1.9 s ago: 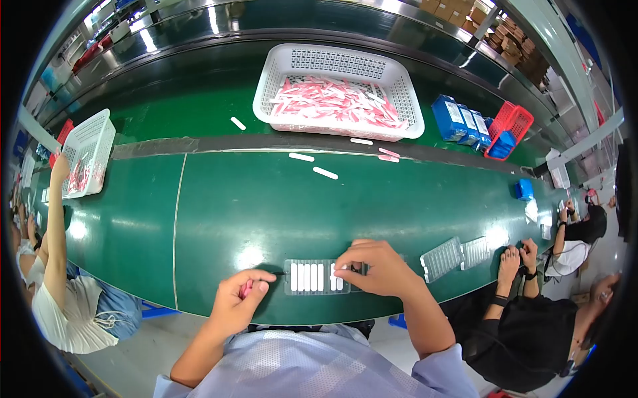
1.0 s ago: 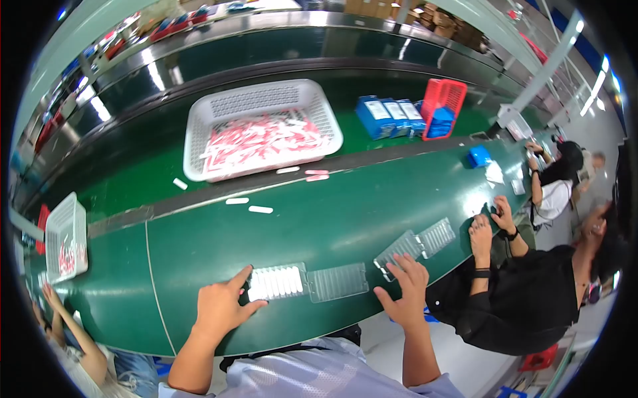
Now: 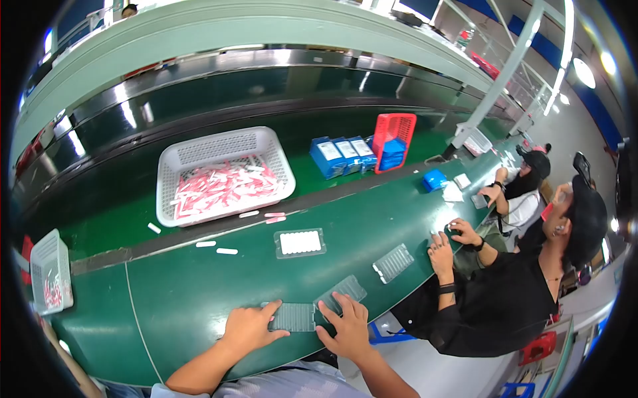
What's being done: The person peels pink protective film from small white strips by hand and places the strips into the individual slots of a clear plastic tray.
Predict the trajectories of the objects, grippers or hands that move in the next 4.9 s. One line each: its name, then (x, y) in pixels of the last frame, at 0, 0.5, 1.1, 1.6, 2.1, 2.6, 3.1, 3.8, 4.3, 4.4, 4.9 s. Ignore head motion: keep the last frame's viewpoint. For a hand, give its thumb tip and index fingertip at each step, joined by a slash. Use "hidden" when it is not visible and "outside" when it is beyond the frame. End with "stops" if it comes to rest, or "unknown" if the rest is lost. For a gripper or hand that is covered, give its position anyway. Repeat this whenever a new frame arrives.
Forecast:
clear slotted plastic tray: (289, 316) (262, 330) stops
clear slotted plastic tray: (340, 298) (309, 314) stops
bunch of pink and white strips: hidden (214, 364) (224, 370) (213, 365) (225, 370) (213, 369) (222, 373) (221, 373) (223, 375) (227, 376) (219, 366)
small white strip with pink backing: hidden hidden (230, 366) (239, 337) stops
small white strip with pink backing: hidden hidden hidden hidden (235, 363) (246, 339) stops
small white strip with pink backing: hidden hidden hidden hidden hidden hidden (239, 340) (241, 377) (244, 379) (242, 377) (248, 344)
left hand: (288, 337)/(279, 307) (219, 359)/(230, 345) (232, 372)/(247, 367) (218, 368)/(229, 353) (234, 376)/(245, 365) (216, 370)/(229, 356) (226, 377)/(239, 362) (220, 372)/(236, 361) (227, 376)/(238, 358) (232, 378)/(242, 359) (229, 368)/(240, 356)
right hand: (319, 329)/(322, 304) (267, 349)/(267, 328) (231, 362)/(230, 357) (248, 353)/(241, 345) (231, 360)/(223, 350) (249, 351)/(238, 338) (233, 340)/(231, 335) (225, 353)/(217, 339) (219, 364)/(215, 363) (218, 369)/(216, 368) (237, 335)/(238, 339)

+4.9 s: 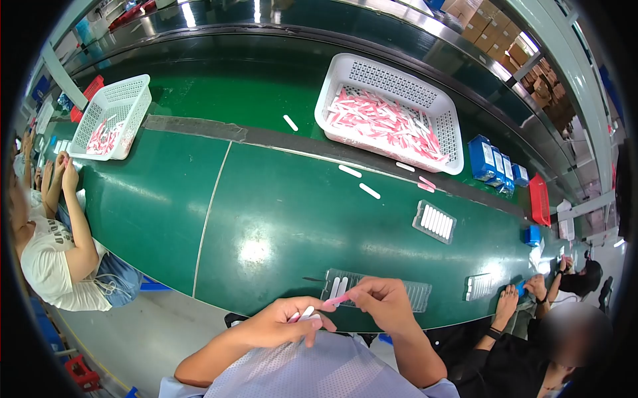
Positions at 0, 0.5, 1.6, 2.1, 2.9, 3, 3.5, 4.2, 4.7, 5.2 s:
bunch of pink and white strips: (303, 315) (301, 308) (308, 307) hidden hidden hidden hidden (327, 307) hidden hidden
small white strip with pink backing: (339, 299) (365, 292) (352, 290) stops
small white strip with pink backing: hidden (327, 305) (336, 309) (374, 293) (368, 297) (368, 297) (358, 296) stops
left hand: (318, 324)/(336, 313) (317, 309)/(327, 310) (322, 309)/(333, 310) (331, 299)/(342, 286) (333, 302)/(348, 289) (333, 303)/(348, 289) (348, 319)/(355, 304) (330, 314)/(346, 306) (330, 307)/(345, 294) (331, 307)/(345, 291)
right hand: (352, 292)/(347, 296) (368, 293)/(368, 289) (339, 313)/(338, 297) (370, 294)/(371, 289) (364, 298)/(367, 293) (364, 298)/(367, 293) (364, 295)/(367, 292) (371, 294)/(374, 293) (373, 291)/(376, 291) (377, 293)/(380, 289)

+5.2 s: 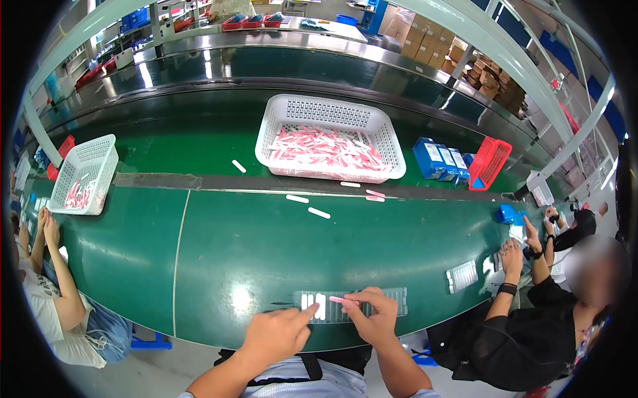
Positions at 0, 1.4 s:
small white strip with pink backing: (342, 300) (328, 300)
left hand: (302, 324)/(312, 306) (315, 338)/(321, 311)
right hand: (345, 303)/(346, 298) (318, 334)/(315, 328)

